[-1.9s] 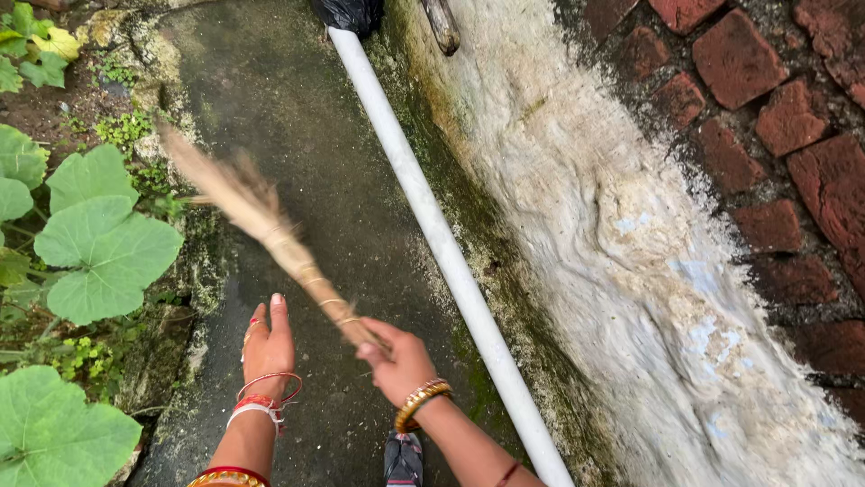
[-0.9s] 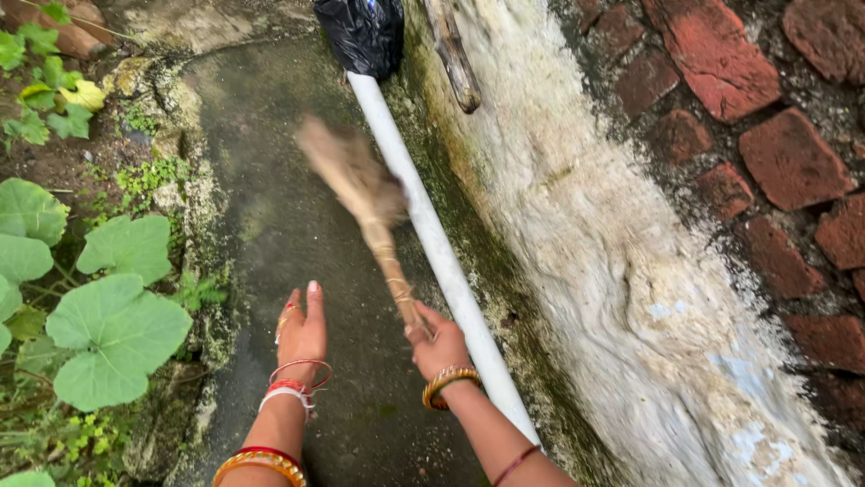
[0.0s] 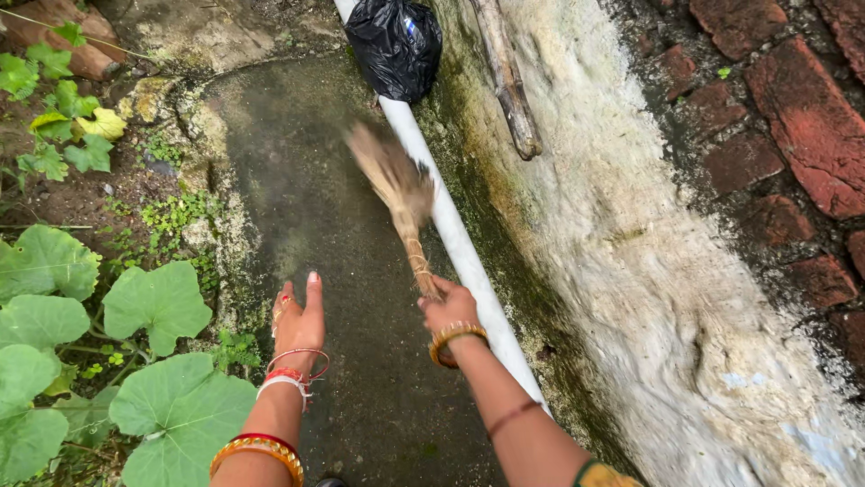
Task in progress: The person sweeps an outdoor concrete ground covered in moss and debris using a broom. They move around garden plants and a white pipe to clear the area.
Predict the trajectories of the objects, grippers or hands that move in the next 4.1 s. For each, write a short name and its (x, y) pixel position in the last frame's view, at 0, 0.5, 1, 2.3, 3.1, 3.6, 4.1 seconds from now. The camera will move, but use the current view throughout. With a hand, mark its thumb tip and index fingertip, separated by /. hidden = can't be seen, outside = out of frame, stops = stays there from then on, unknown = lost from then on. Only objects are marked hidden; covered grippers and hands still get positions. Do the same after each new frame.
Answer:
straw hand broom: (403, 214) (234, 241) (351, 210) (277, 99) (223, 159) (296, 225) (346, 221)
left hand: (315, 276)/(283, 283) (279, 278)/(250, 288) (285, 259)/(259, 271) (270, 180)/(243, 201) (240, 215)/(212, 240) (262, 270)/(244, 283) (271, 282)/(248, 291)
right hand: (418, 304)/(426, 278) (356, 339)/(352, 304) (383, 286)/(383, 260) (381, 196)/(369, 168) (353, 237)/(335, 213) (348, 306)/(344, 284) (413, 346)/(416, 312)

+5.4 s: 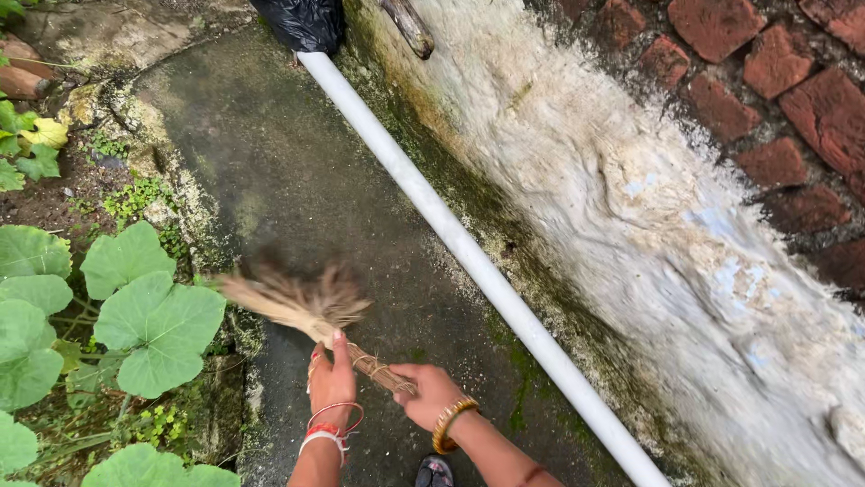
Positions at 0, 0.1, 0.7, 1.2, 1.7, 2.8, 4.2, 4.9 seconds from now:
straw hand broom: (316, 326) (307, 318) (296, 350) (459, 353) (416, 343) outside outside outside
left hand: (337, 334)/(318, 343) (328, 336)/(308, 348) (314, 360)/(293, 366) (357, 376)/(338, 377) (413, 372)/(390, 363) outside/(528, 475) outside outside
right hand: (393, 396)/(387, 364) (415, 406)/(404, 377) (357, 437)/(352, 407) (458, 473)/(473, 444) (436, 448)/(430, 422) outside outside outside

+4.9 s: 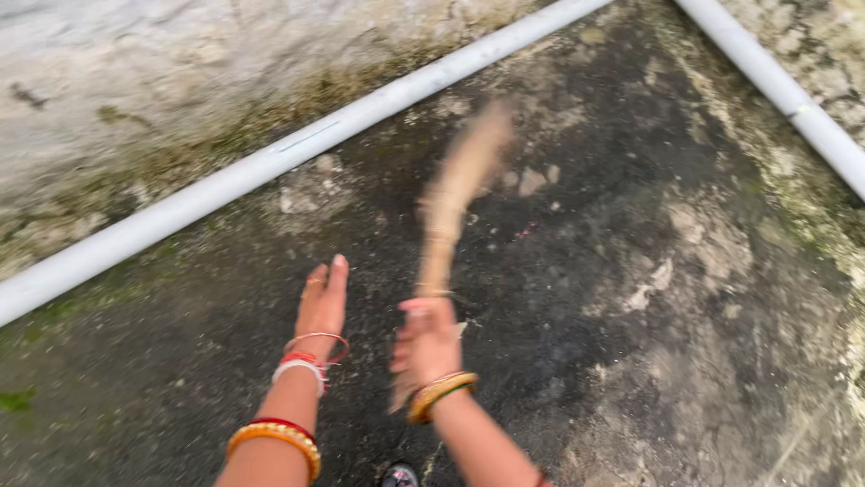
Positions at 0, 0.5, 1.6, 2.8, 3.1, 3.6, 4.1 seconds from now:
straw hand broom: (445, 223) (479, 231) (555, 168) (524, 77) (526, 109) (636, 64) (619, 92)
left hand: (338, 259)/(320, 266) (376, 237)/(353, 246) (420, 152)/(397, 170) (511, 91)/(478, 109) (531, 94)/(498, 112) (569, 83)/(533, 101) (577, 65)/(545, 87)
right hand: (415, 308)/(409, 308) (474, 275)/(467, 266) (536, 199)/(533, 199) (540, 148)/(532, 147) (543, 157)/(539, 148) (624, 120)/(618, 117) (620, 130)/(616, 122)

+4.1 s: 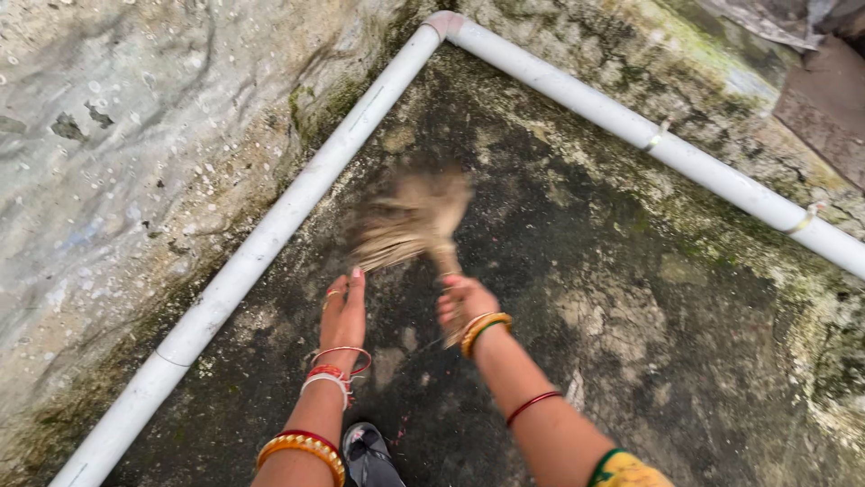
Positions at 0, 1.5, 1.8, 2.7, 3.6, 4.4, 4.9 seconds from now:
straw hand broom: (437, 241) (445, 127) (577, 196) (617, 206) (600, 251) (531, 252) (535, 172)
left hand: (356, 271)/(343, 278) (413, 141)/(406, 157) (460, 154)/(445, 173) (487, 178)/(470, 196) (504, 198)/(479, 212) (461, 247)/(443, 258) (517, 199)/(499, 208)
right hand: (454, 289)/(448, 278) (448, 173)/(440, 170) (559, 227)/(553, 219) (606, 234)/(599, 228) (588, 299)/(585, 288) (535, 306)/(531, 295) (549, 243)/(537, 241)

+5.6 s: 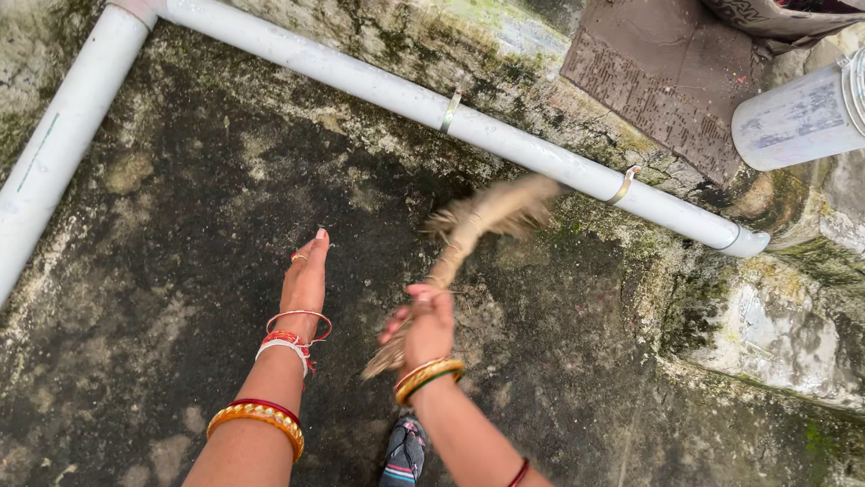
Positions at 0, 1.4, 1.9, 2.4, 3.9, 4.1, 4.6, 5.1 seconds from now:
straw hand broom: (465, 237) (236, 216) (50, 252) (59, 342) (148, 470) outside outside outside
left hand: (321, 234)/(320, 240) (190, 242)/(203, 252) (29, 274)/(36, 305) (81, 312)/(108, 333) outside outside outside outside
right hand: (422, 294)/(409, 291) (288, 305)/(290, 273) (221, 302)/(199, 270) (228, 385)/(229, 370) (268, 429)/(247, 415) (347, 485)/(341, 477) outside outside

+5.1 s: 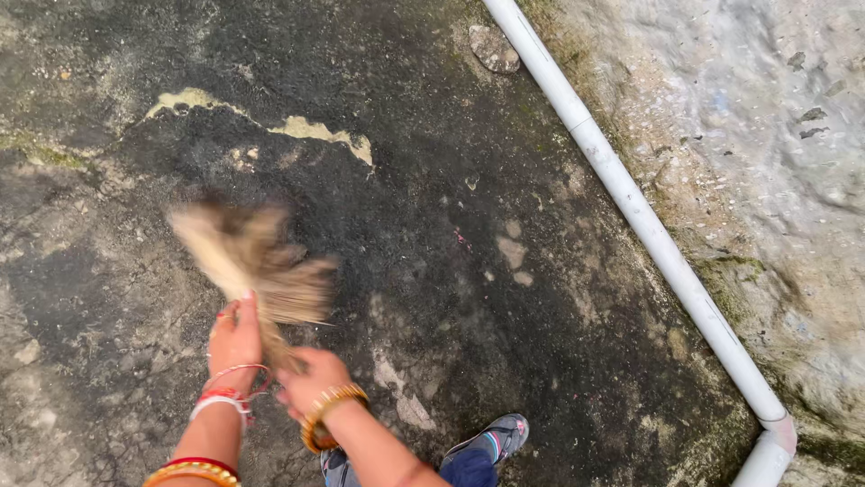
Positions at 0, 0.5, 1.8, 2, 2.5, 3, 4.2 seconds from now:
straw hand broom: (247, 287) (339, 297) (245, 327) (292, 404) (295, 320) (367, 327) (369, 437)
left hand: (248, 292)/(235, 300) (219, 303)/(208, 316) (232, 339)/(223, 358) (240, 362)/(228, 378) (265, 376)/(255, 387) (346, 377)/(330, 387) (378, 411)/(363, 419)
right hand: (279, 375)/(277, 355) (331, 405)/(342, 380) (355, 392)/(330, 350) (386, 422)/(366, 393) (383, 388)/(370, 349) (426, 382)/(415, 353) (485, 471)/(459, 440)

